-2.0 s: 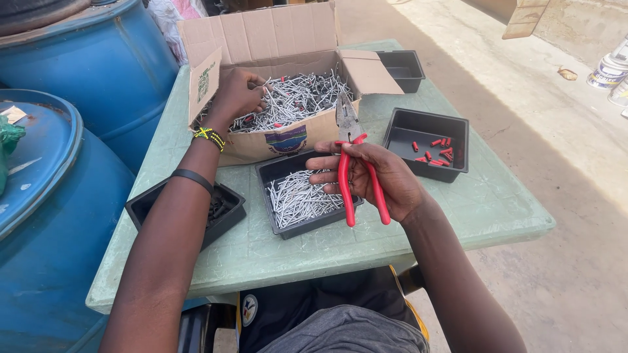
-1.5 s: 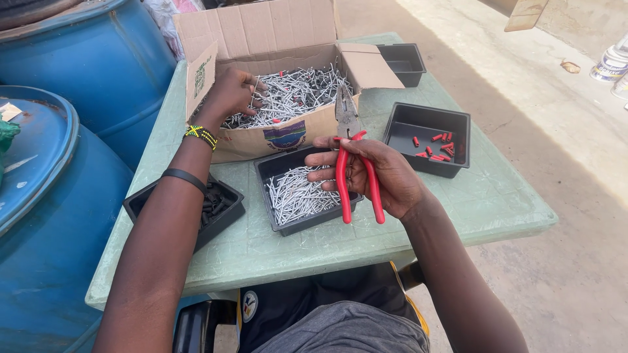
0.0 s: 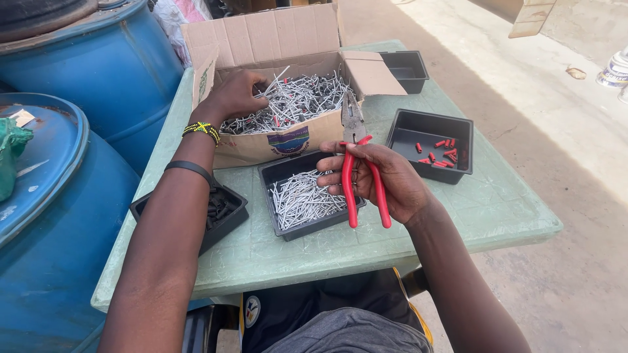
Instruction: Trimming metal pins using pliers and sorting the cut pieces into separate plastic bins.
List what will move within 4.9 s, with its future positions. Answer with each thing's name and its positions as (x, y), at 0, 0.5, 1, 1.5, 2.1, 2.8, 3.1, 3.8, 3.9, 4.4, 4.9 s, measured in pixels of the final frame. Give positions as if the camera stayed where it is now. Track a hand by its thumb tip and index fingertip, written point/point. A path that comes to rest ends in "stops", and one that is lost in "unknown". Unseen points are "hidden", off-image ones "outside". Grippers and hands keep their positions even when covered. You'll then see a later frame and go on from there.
red-handled pliers: (358, 150) (357, 149) (353, 150) (357, 149) (354, 150) (354, 152) (349, 155) (309, 187) stops
bent metal pin: hidden hidden hidden hidden hidden (275, 90) (287, 79) (267, 146) (267, 140) (283, 156) (283, 157)
left hand: (269, 101)/(274, 95) (268, 90)/(278, 90) (289, 122)/(288, 115) (276, 87)/(279, 97) (274, 98)/(276, 86) (277, 96)/(281, 97) (274, 94)/(278, 92) (242, 151)/(251, 150) (243, 154)/(253, 152) (262, 162)/(275, 162) (262, 162)/(274, 161)
right hand: (351, 145)/(320, 145) (349, 145)/(321, 148) (346, 145)/(317, 147) (349, 145)/(320, 146) (345, 147)/(318, 152) (347, 148)/(316, 149) (340, 156)/(308, 154) (303, 193)/(280, 186) (304, 193)/(281, 185) (303, 191)/(278, 188) (301, 186)/(283, 191)

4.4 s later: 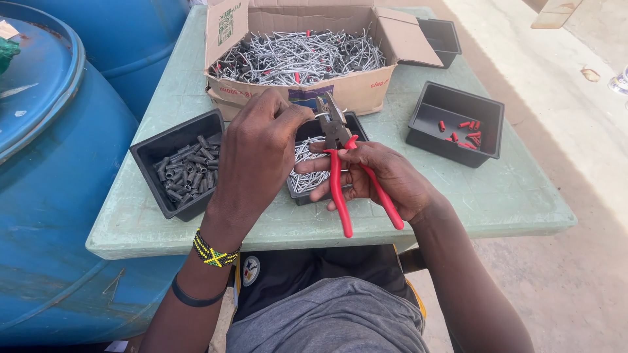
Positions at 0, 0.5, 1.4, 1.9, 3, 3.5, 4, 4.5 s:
red-handled pliers: (343, 151) (347, 153) (356, 138) (344, 146) (342, 146) (337, 151) (336, 149) (360, 142)
bent metal pin: (319, 115) (319, 116) (331, 112) (319, 108) (317, 103) (305, 113) (311, 110) (327, 99)
left hand: (295, 118)/(310, 119) (294, 118)/(308, 118) (361, 154)/(354, 149) (415, 281)/(389, 241) (416, 299)/(392, 251) (427, 275)/(388, 249) (417, 230)/(380, 234) (361, 139)/(374, 124)
right hand: (341, 156)/(306, 150) (340, 150)/(313, 154) (353, 137)/(347, 160) (341, 138)/(309, 146) (332, 147)/(326, 166) (324, 158)/(333, 181) (320, 147)/(332, 170) (348, 150)/(344, 159)

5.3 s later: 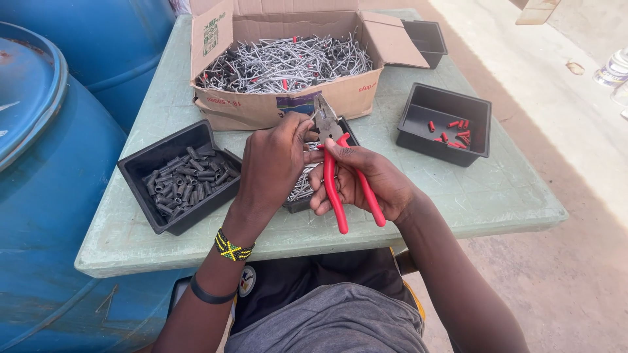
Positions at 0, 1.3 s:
red-handled pliers: (336, 147) (388, 123)
left hand: (312, 124)/(313, 132) (289, 77)/(296, 78)
right hand: (328, 140)/(304, 173) (382, 112)/(341, 121)

